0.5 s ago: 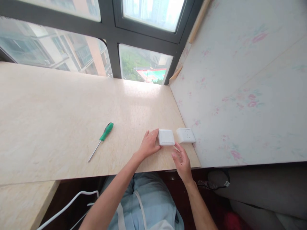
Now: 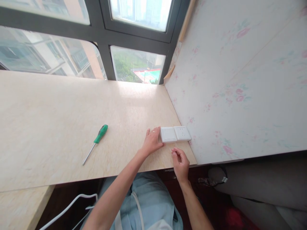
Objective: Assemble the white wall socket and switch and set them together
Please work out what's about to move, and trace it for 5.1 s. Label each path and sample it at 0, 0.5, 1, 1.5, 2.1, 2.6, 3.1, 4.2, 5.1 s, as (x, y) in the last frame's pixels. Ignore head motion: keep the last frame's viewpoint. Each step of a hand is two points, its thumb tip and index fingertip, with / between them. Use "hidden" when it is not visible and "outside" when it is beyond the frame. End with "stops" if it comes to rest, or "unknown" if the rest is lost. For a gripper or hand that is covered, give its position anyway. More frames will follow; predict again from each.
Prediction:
green-handled screwdriver: (98, 139) (98, 139) (97, 141) (94, 138) (151, 122) (167, 121) (170, 124) stops
left hand: (163, 144)/(162, 127) (152, 142)/(149, 129) (97, 149)/(94, 149) (83, 148)/(87, 148) (142, 123)/(143, 125) (160, 121)/(161, 122) (164, 124)/(163, 126) (165, 142)/(165, 127) (165, 142)/(164, 125)
right hand: (174, 152)/(173, 150) (173, 154)/(171, 151) (167, 155)/(164, 160) (165, 154)/(163, 159) (164, 153)/(161, 158) (165, 154)/(160, 158) (165, 155)/(160, 158) (164, 150)/(162, 149) (164, 150)/(161, 152)

